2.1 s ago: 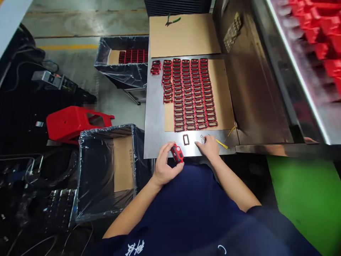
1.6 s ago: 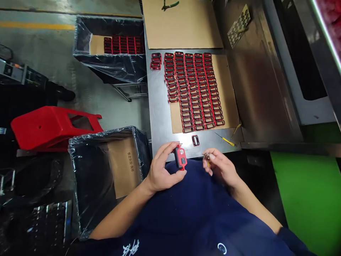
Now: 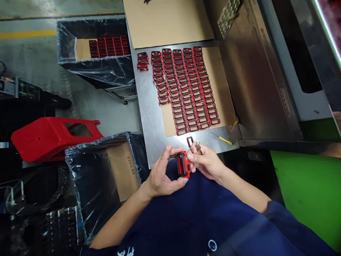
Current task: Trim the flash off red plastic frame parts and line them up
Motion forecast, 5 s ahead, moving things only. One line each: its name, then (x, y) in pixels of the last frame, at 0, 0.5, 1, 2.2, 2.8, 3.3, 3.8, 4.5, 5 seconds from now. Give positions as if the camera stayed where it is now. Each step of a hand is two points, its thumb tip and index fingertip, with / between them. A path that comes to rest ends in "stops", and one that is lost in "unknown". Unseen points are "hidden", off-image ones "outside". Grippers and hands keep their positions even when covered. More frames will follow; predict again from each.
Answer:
red and black plastic frame: (184, 164) (183, 160) (182, 155) (181, 161) (183, 166) (186, 170) (206, 206) (181, 157) (180, 158)
small metal nail clipper: (199, 149) (203, 150) (205, 158) (203, 170) (217, 144) (214, 150) (245, 201) (204, 153) (203, 154)
left hand: (184, 176)/(170, 144) (182, 173)/(172, 143) (183, 164)/(184, 153) (186, 171)/(184, 150) (188, 176)/(185, 154) (189, 183)/(192, 157) (217, 224)/(205, 169) (188, 164)/(180, 147) (185, 163)/(179, 148)
right hand: (187, 159)/(195, 154) (188, 158)/(197, 154) (188, 162)/(198, 162) (188, 171)/(197, 173) (198, 147)/(209, 150) (196, 161)/(208, 156) (217, 233)/(236, 213) (190, 166)/(200, 162) (190, 167)/(200, 162)

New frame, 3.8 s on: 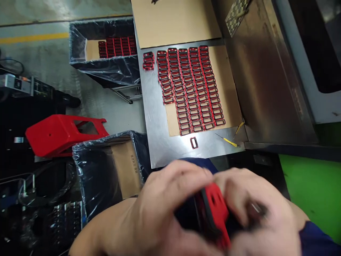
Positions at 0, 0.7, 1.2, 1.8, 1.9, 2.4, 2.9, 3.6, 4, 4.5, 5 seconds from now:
red and black plastic frame: (212, 213) (185, 158) (183, 159) (186, 161) (185, 160) (185, 161) (187, 161) (189, 163) stops
small metal nail clipper: (257, 212) (209, 155) (208, 156) (210, 157) (211, 157) (208, 157) (208, 157) (210, 157) (207, 158) stops
left hand: (224, 234)/(210, 173) (191, 165)/(183, 148) (189, 165)/(183, 149) (191, 168)/(183, 151) (191, 169)/(183, 150) (191, 169)/(184, 151) (192, 169)/(186, 150) (194, 176)/(187, 151) (193, 176)/(187, 152) stops
right hand: (224, 247)/(245, 224) (194, 168)/(204, 164) (193, 169)/(204, 164) (192, 170)/(204, 165) (193, 170)/(204, 165) (195, 173)/(203, 166) (197, 172)/(204, 165) (195, 168)/(203, 166) (194, 173)/(203, 166) stops

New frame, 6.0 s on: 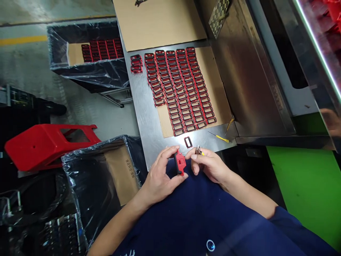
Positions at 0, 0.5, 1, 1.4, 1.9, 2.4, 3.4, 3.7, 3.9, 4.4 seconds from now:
red and black plastic frame: (180, 163) (181, 164) (180, 165) (182, 167) (182, 166) (184, 166) (183, 171) stops
small metal nail clipper: (199, 151) (195, 157) (196, 157) (199, 158) (198, 158) (195, 155) (198, 180) (196, 181) stops
left hand: (183, 172)/(179, 150) (182, 171)/(172, 144) (183, 173)/(171, 144) (179, 168)/(170, 159) (177, 168)/(179, 162) (185, 176)/(161, 143) (183, 179)/(183, 155) (185, 181)/(184, 155) stops
right hand: (190, 155)/(187, 160) (182, 166)/(184, 166) (181, 169)/(183, 165) (186, 168)/(184, 166) (183, 176)/(188, 163) (189, 163)/(186, 160) (197, 183)/(192, 176) (193, 187)/(192, 179) (191, 187)/(190, 179) (189, 187)/(189, 180)

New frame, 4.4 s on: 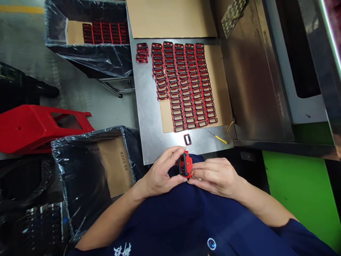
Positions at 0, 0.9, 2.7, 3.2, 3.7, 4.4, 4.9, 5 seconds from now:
red and black plastic frame: (185, 164) (178, 163) (140, 60) (143, 62) stops
red and black plastic frame: (188, 139) (188, 139) (188, 139) (188, 139) (189, 143) (189, 156) (184, 158) (184, 158)
small metal nail clipper: (197, 177) (193, 165) (209, 142) (205, 143) (205, 145) (204, 151) (207, 160) (212, 154)
left hand: (186, 176)/(188, 147) (182, 176)/(179, 148) (146, 62)/(138, 62) (150, 65)/(141, 62) (194, 143)/(194, 138) (192, 172)/(194, 145) (185, 167)/(187, 143) (184, 167)/(187, 144)
right hand: (191, 182)/(192, 176) (195, 172)/(196, 166) (204, 138)/(203, 146) (202, 136)/(201, 145) unknown

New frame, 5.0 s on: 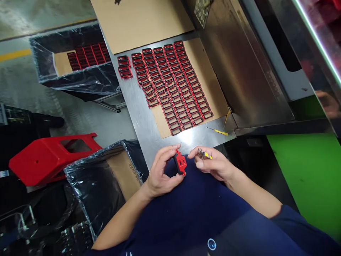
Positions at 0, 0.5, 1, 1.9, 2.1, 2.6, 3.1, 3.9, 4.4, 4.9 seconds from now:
small metal nail clipper: (204, 154) (197, 156) (194, 160) (189, 173) (192, 167) (196, 157) (194, 156) (195, 159) (195, 176) (198, 171)
left hand: (181, 172)/(176, 151) (183, 175)/(175, 147) (177, 172)/(178, 152) (181, 176)/(176, 156) (180, 177)/(174, 156) (176, 174)/(167, 147) (175, 173)/(165, 146) (179, 177)/(173, 147) (182, 173)/(178, 156) (177, 178)/(173, 152)
right hand: (195, 167)/(190, 159) (185, 162)/(185, 164) (181, 166)/(183, 168) (181, 170)/(178, 169) (182, 167)/(179, 165) (186, 160)/(180, 165) (184, 159)/(179, 165) (180, 165)/(184, 166) (185, 172)/(180, 171) (197, 171)/(195, 167)

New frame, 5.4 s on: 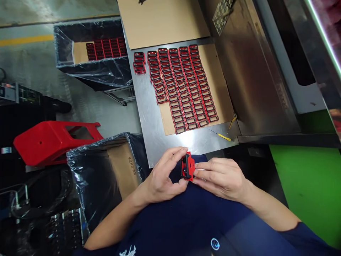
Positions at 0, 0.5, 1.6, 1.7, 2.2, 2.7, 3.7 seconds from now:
red and black plastic frame: (188, 166) (188, 167) (171, 169) (174, 169) (179, 176) (180, 175) (138, 70)
small metal nail clipper: (199, 177) (199, 178) (202, 140) (202, 137) stops
left hand: (183, 175)/(190, 149) (183, 176)/(192, 149) (177, 179)/(165, 158) (178, 179)/(167, 160) (183, 184)/(176, 168) (183, 183)/(175, 166) (142, 70)/(135, 69)
right hand: (196, 181)/(194, 175) (195, 183)/(193, 176) (196, 141)/(196, 138) (190, 150)/(187, 146) (181, 170)/(185, 179) (186, 173)/(178, 176) (208, 156)/(204, 154)

